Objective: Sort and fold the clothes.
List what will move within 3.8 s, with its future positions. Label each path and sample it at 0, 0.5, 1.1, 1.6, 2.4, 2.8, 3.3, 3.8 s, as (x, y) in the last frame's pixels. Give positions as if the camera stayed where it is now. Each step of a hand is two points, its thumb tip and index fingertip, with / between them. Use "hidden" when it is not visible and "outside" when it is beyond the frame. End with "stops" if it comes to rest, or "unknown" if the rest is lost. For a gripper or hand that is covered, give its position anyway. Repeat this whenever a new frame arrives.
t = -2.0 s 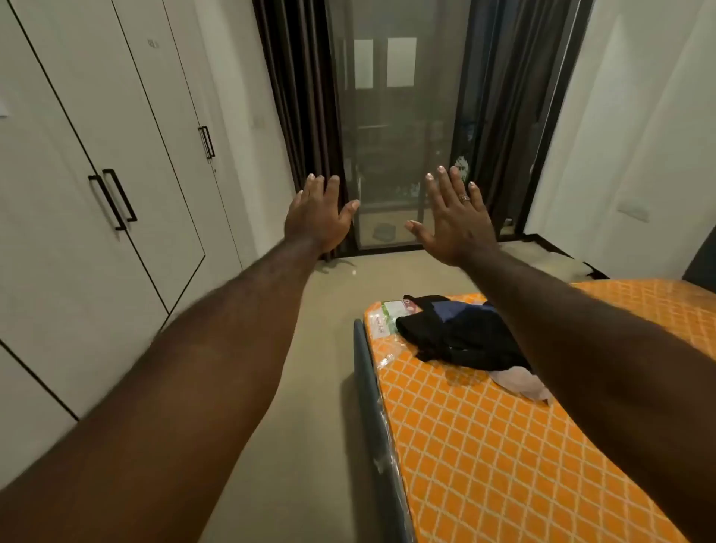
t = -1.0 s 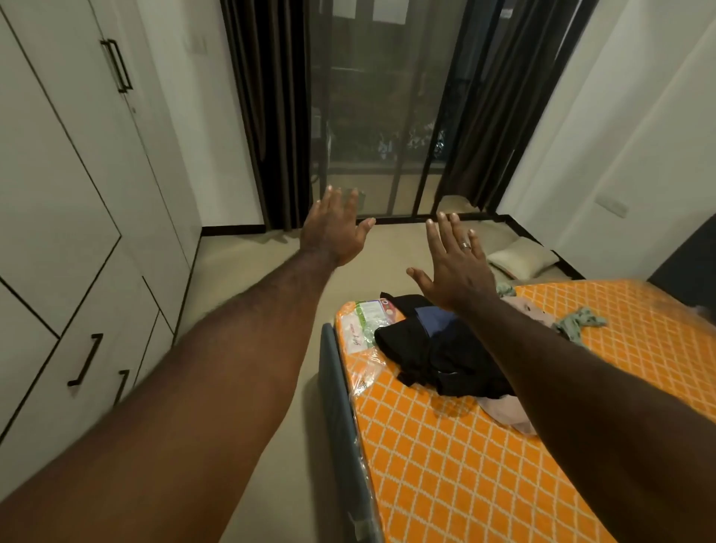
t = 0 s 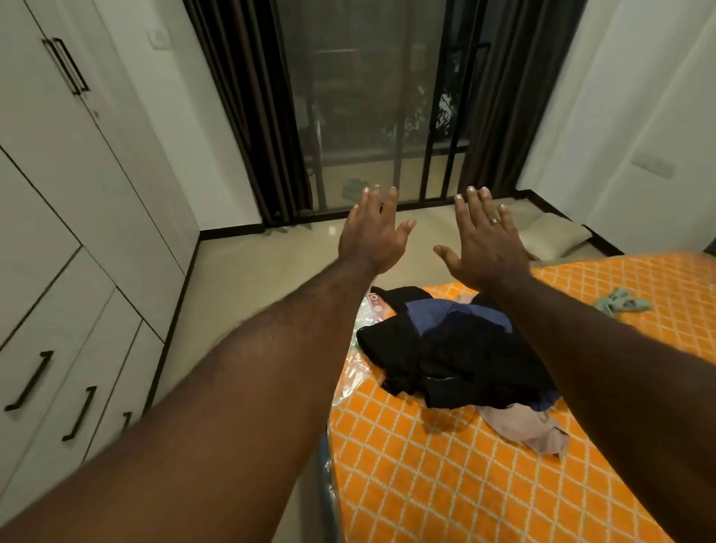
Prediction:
dark navy trousers: (475, 358) (475, 358) (475, 358) (475, 358) (475, 358) (475, 358) (475, 358) (507, 352)
left hand: (410, 220)/(390, 189) (430, 312)/(410, 282) (474, 348)/(439, 312) (553, 411)/(520, 363) (592, 398)/(566, 358) (544, 378)/(520, 347) (505, 364)/(487, 342) (495, 357)/(494, 360)
right hand: (439, 243)/(464, 195) (442, 311)/(459, 277) (488, 323)/(506, 285) (564, 377)/(600, 336) (605, 386)/(639, 349) (548, 392)/(562, 357) (519, 361)/(533, 334) (511, 358)/(519, 340)

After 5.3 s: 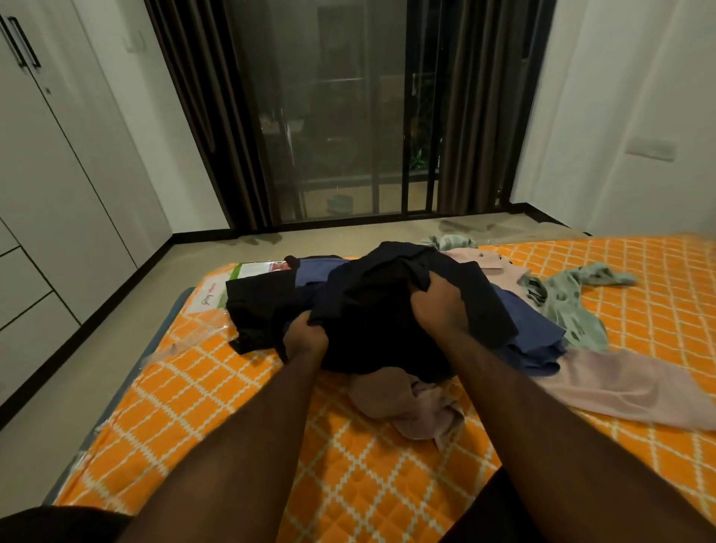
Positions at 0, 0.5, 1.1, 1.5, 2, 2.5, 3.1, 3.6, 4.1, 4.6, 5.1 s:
dark navy trousers: (392, 305) (416, 286) (453, 232) (457, 233) (631, 239) (634, 309) (609, 312) (617, 308) (666, 305) (603, 322) (603, 322)
blue garment: (526, 334) (526, 334) (526, 334) (526, 334) (526, 334) (526, 334) (526, 334) (526, 334) (526, 334) (526, 334) (408, 304)
left hand: (313, 327)/(312, 314) (380, 266)/(388, 255) (351, 283)/(359, 306) (394, 288)/(413, 298) (528, 315)/(507, 289) (444, 323)/(432, 311) (439, 265)/(441, 266) (526, 273)/(519, 287) (450, 314)/(441, 301) (380, 332)/(378, 307) (379, 336)/(374, 302)
right hand: (417, 287)/(415, 282) (379, 306)/(440, 262) (470, 255)/(450, 248) (484, 242)/(460, 230) (630, 236)/(641, 259) (573, 267)/(630, 282) (472, 268)/(478, 272) (533, 264)/(516, 265) (656, 256)/(644, 263) (422, 303)/(429, 274) (411, 349)/(413, 312)

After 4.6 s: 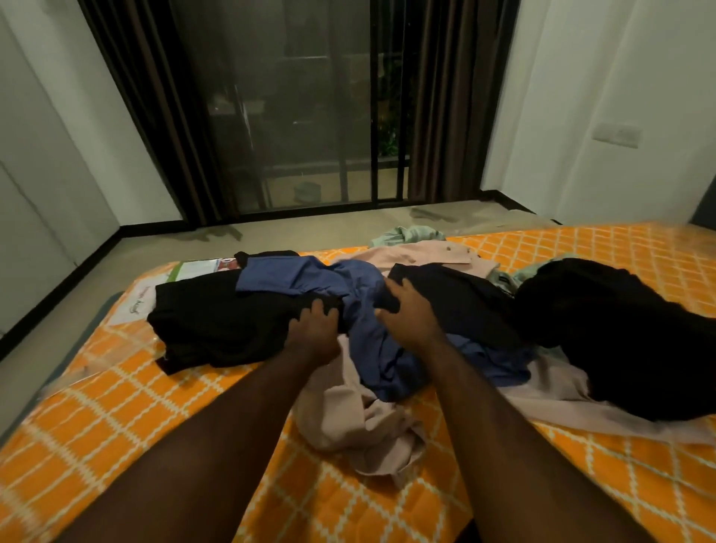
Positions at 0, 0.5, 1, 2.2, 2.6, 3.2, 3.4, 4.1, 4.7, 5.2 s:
blue garment: (369, 325) (366, 311) (336, 315) (301, 310) (402, 254) (632, 312) (646, 326) (560, 342) stops
black garment: (229, 317) (229, 317) (229, 317) (229, 317) (229, 317) (229, 317) (229, 317) (258, 309) (260, 300) (274, 273)
left hand: (334, 342)/(334, 313) (334, 345)/(328, 306) (329, 297)/(346, 306) (326, 238)/(324, 255) (337, 245)/(342, 259) (507, 314)/(488, 276) (505, 332)/(496, 288) (286, 362)/(285, 354) (245, 288)/(244, 295) (209, 231)/(238, 230)
right hand: (379, 309)/(388, 275) (371, 360)/(373, 317) (344, 302)/(321, 298) (300, 330)/(313, 295) (415, 236)/(423, 221) (576, 309)/(555, 290) (599, 290)/(643, 309) (341, 336)/(335, 306) (338, 341)/(331, 307) (314, 343)/(356, 269)

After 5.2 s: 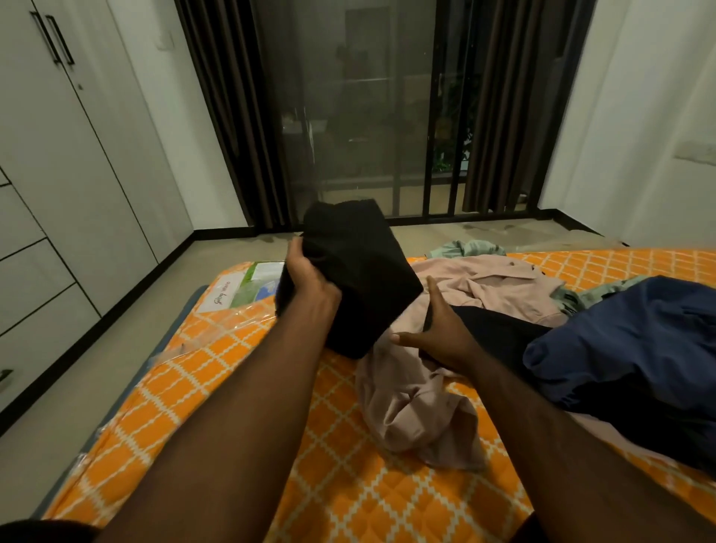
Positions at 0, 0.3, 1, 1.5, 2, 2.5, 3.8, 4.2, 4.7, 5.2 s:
black garment: (352, 274) (439, 273) (656, 227) outside (712, 338) (615, 344) stops
pale pink garment: (412, 392) (412, 392) (412, 392) (412, 392) (409, 344) (408, 358) (372, 418) (389, 413) (393, 373) (313, 351)
left hand: (308, 233)/(330, 233) (413, 224)/(430, 231) (515, 282)/(485, 252) (531, 342)/(510, 302) (454, 390)/(432, 356) (407, 387)/(395, 388) (338, 365)/(355, 371) (350, 359)/(358, 357) (332, 308)/(334, 304) (244, 327)/(265, 330)
right hand: (389, 339)/(427, 275) (420, 319)/(410, 313) (602, 223)/(601, 228) (660, 332)/(685, 324) (564, 320)/(598, 310) (422, 397)/(426, 392) (330, 406)/(326, 406) (415, 361)/(444, 371) (504, 371)/(516, 348) (436, 376)/(464, 366)

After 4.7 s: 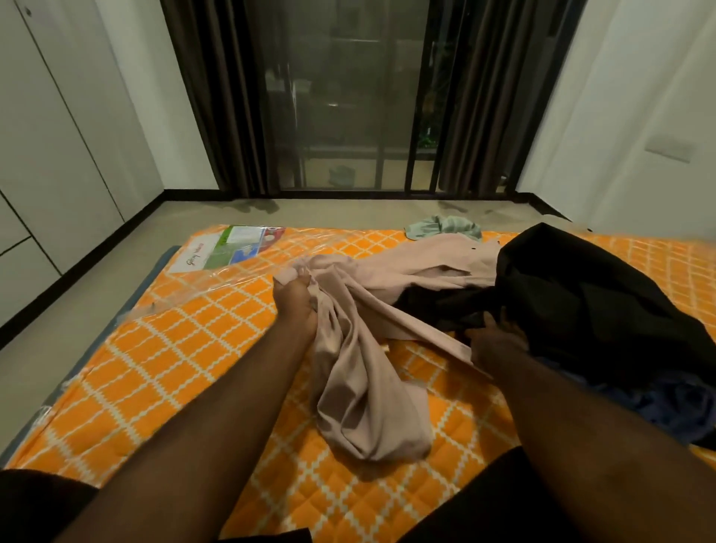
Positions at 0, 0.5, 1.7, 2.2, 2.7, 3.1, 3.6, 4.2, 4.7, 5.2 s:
pale pink garment: (364, 336) (282, 312) (278, 365) (267, 394) (285, 391) (283, 382) (303, 354) (301, 299) (314, 361) (306, 373)
left hand: (306, 272)/(308, 268) (215, 286)/(237, 290) (267, 346)/(259, 332) (298, 368)/(290, 382) (316, 377)/(317, 352) (293, 336)/(304, 319) (310, 284)/(290, 282) (256, 261)/(262, 270) (269, 313)/(282, 297) (282, 329)/(275, 332)
right hand: (467, 338)/(480, 318) (404, 342)/(430, 333) (281, 356)/(276, 366) (315, 369)/(314, 342) (322, 356)/(318, 363) (297, 330)/(291, 322) (338, 285)/(336, 276) (366, 196)/(365, 181) (351, 303)/(356, 319) (347, 339)/(358, 338)

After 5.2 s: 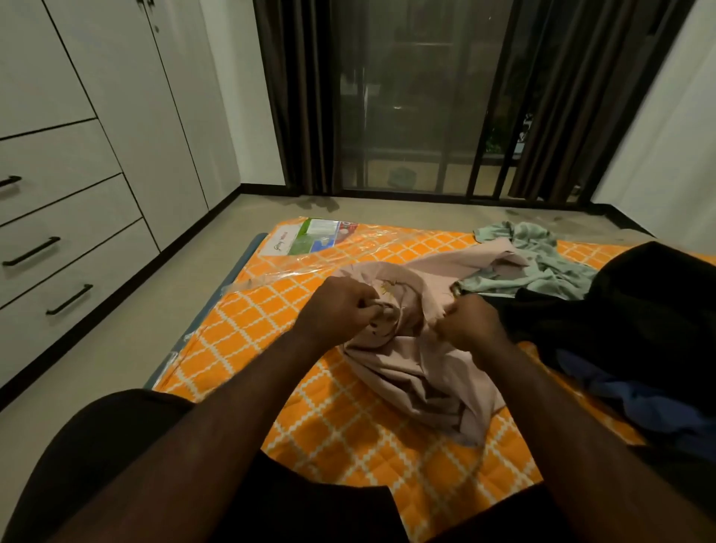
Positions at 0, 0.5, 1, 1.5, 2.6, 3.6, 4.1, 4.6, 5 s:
pale pink garment: (416, 341) (409, 339) (397, 337) (392, 337) (399, 339) (399, 347) stops
left hand: (380, 307)/(373, 310) (395, 312)/(387, 322) (387, 299)/(389, 303) (383, 300)/(386, 302) (395, 292)/(400, 286) (385, 278)/(386, 279) (386, 283)/(387, 286) (374, 300)/(376, 291) (377, 304)/(382, 294)
right hand: (432, 325)/(441, 325) (424, 302)/(435, 287) (400, 298)/(411, 301) (394, 300)/(402, 292) (398, 286)/(412, 276) (403, 279)/(424, 280) (401, 283)/(416, 279) (392, 298)/(394, 288) (391, 307)/(407, 292)

